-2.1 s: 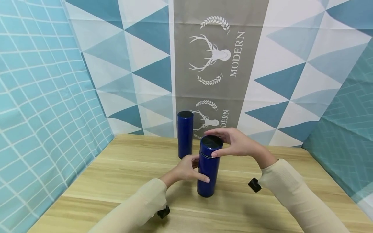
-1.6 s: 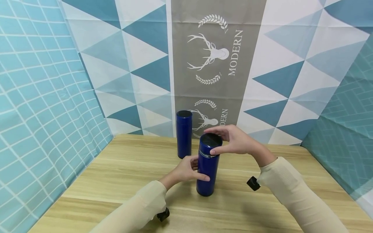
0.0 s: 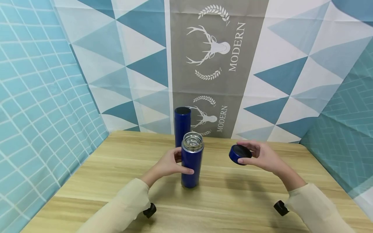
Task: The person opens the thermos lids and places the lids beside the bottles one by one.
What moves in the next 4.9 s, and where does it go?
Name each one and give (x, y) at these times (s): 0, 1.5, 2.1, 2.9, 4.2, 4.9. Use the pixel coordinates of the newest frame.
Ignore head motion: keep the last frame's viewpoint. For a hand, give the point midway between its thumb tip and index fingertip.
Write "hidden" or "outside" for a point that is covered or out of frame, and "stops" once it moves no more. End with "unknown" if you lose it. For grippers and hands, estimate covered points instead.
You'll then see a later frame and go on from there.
blue thermos bottle: (192, 162) (142, 154) (138, 152) stops
blue thermos lid with black top: (240, 154) (247, 170) (248, 173) (250, 175) (252, 177) (252, 178)
left hand: (189, 163) (138, 154) (133, 152) (131, 151) (128, 165) (146, 183)
right hand: (236, 153) (243, 168) (243, 171) (245, 175) (247, 177) (246, 178)

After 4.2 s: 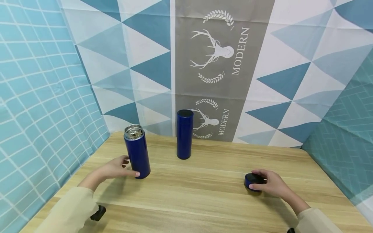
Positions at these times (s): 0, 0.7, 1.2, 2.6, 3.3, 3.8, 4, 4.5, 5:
blue thermos bottle: (184, 135) (184, 135) (184, 135) (185, 135) (185, 135) (186, 137) (188, 139) (191, 147) (194, 156)
blue thermos lid with black top: (185, 115) (185, 115) (185, 115) (185, 115) (185, 115) (187, 118) (190, 120) (194, 126) (197, 133)
left hand: (130, 166) (148, 185) (168, 155) (181, 133) (183, 133) (184, 136) (186, 139) (190, 146) (194, 156)

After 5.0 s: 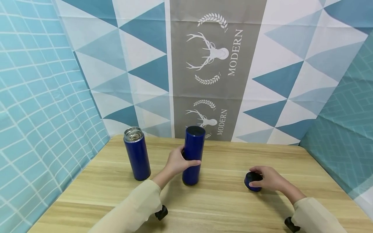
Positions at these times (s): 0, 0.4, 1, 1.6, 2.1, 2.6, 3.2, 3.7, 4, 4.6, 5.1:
blue thermos bottle: (193, 157) (196, 161) (204, 170) (206, 172) (207, 173) (207, 173) (208, 172) stops
blue thermos lid with black top: (195, 134) (199, 139) (206, 148) (208, 149) (209, 151) (210, 151) stops
left hand: (193, 156) (196, 161) (204, 171) (206, 172) (207, 174) (207, 173) (209, 171) (207, 173) (208, 174) (206, 177) (206, 178)
right hand: (248, 180) (246, 178) (242, 175) (234, 170) (230, 164) (221, 155) (210, 149) (203, 150) stops

